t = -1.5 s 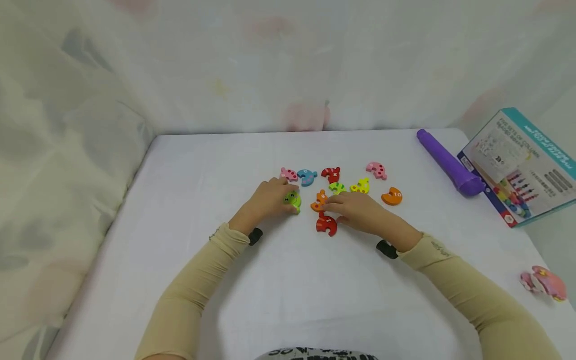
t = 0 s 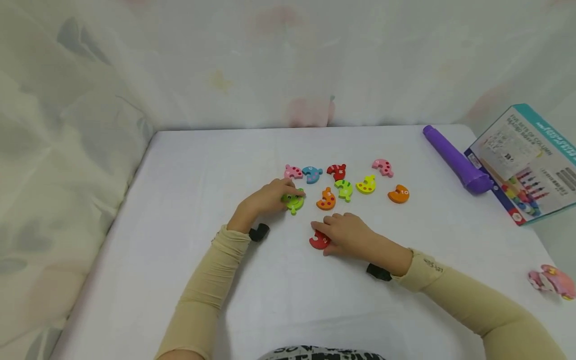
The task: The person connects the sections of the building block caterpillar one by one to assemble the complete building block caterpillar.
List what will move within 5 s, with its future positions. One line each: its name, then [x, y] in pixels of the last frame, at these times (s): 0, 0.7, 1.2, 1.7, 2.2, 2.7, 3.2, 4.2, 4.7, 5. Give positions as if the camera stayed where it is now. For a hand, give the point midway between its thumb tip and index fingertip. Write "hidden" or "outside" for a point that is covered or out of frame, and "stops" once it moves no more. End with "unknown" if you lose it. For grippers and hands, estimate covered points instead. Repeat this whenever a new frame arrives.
red caterpillar block number 1: [320, 240] [300, 220] [296, 215] stops
orange caterpillar block with red dots: [327, 201] [327, 201] [327, 201] [327, 201] [327, 201] [327, 199] [327, 201] [313, 225] [309, 223] [309, 223]
right hand: [313, 242] [295, 221] [290, 213] [290, 213] [293, 213] [321, 193] [319, 202] [306, 226] stops

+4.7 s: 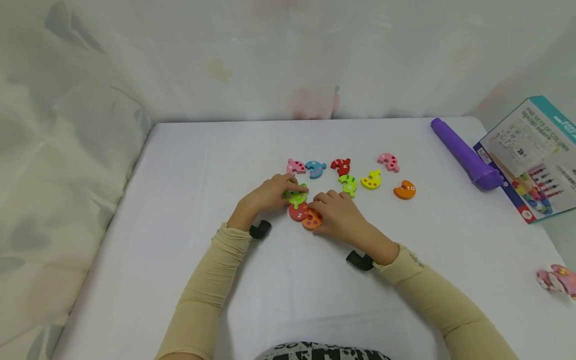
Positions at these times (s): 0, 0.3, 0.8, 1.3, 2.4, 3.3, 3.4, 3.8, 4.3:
pink dotted caterpillar block: [296, 167] [296, 167] [296, 167] [296, 167] [305, 167] [323, 205] stops
right hand: [304, 221] [305, 221] [310, 202] [288, 167] [296, 168] [313, 207] stops

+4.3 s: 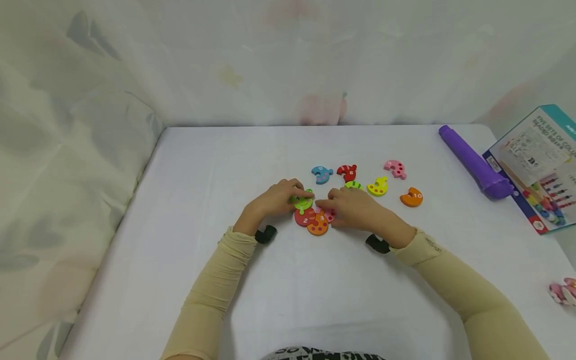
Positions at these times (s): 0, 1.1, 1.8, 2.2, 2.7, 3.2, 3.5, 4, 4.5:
green striped caterpillar block: [353, 186] [353, 192] [346, 197] [339, 201] stops
right hand: [319, 216] [345, 194] [337, 199] [328, 204] [325, 205] [325, 205] [326, 199] [315, 175] [313, 175]

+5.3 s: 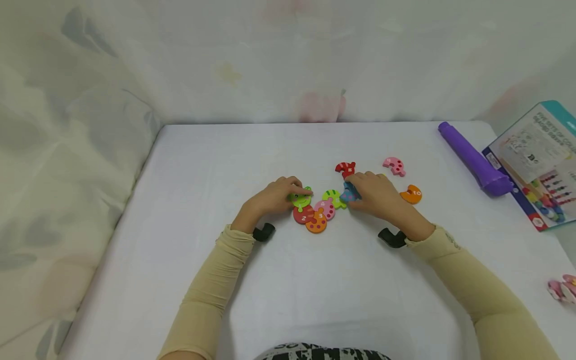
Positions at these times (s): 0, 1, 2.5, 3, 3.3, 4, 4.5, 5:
blue caterpillar block: [349, 193] [346, 206] stops
yellow dotted caterpillar block: [379, 181] [379, 181] [376, 184] [376, 190] [374, 199] [364, 213] stops
right hand: [342, 193] [339, 207] [370, 185] [368, 191] [367, 200] [356, 215] stops

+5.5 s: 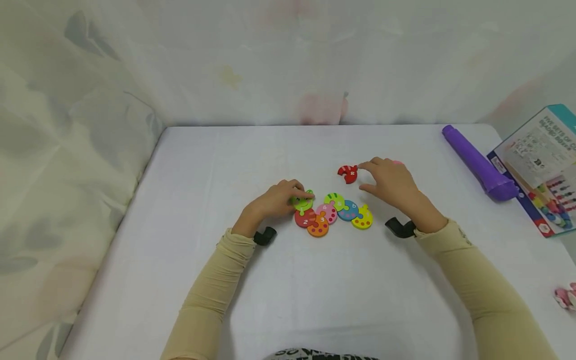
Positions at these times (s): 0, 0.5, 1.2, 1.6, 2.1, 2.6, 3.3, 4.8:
red striped caterpillar block: [348, 174] [347, 174] [357, 183] [367, 197] [369, 204] stops
pink dotted caterpillar block: [398, 162] [398, 162] [398, 162] [398, 162] [398, 162] [398, 162] [398, 162] [383, 183]
right hand: [356, 179] [341, 176] [348, 187] [358, 201] [360, 208] [361, 209] [395, 194] [373, 185]

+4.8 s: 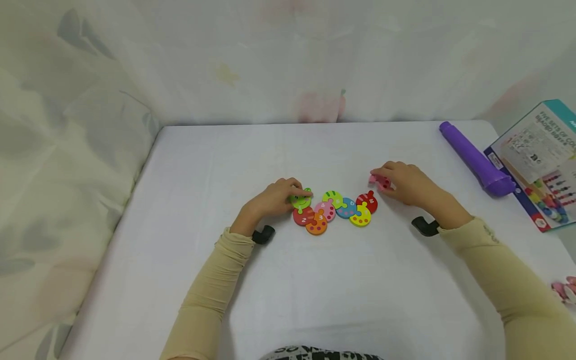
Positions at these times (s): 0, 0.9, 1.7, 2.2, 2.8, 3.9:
pink dotted caterpillar block: [381, 181] [375, 190] stops
orange caterpillar tail block number 10: [414, 193] [414, 193] [414, 193] [412, 196] [404, 200] [393, 199]
right hand: [371, 183] [367, 193] [396, 195] [403, 197] [396, 200] [384, 200]

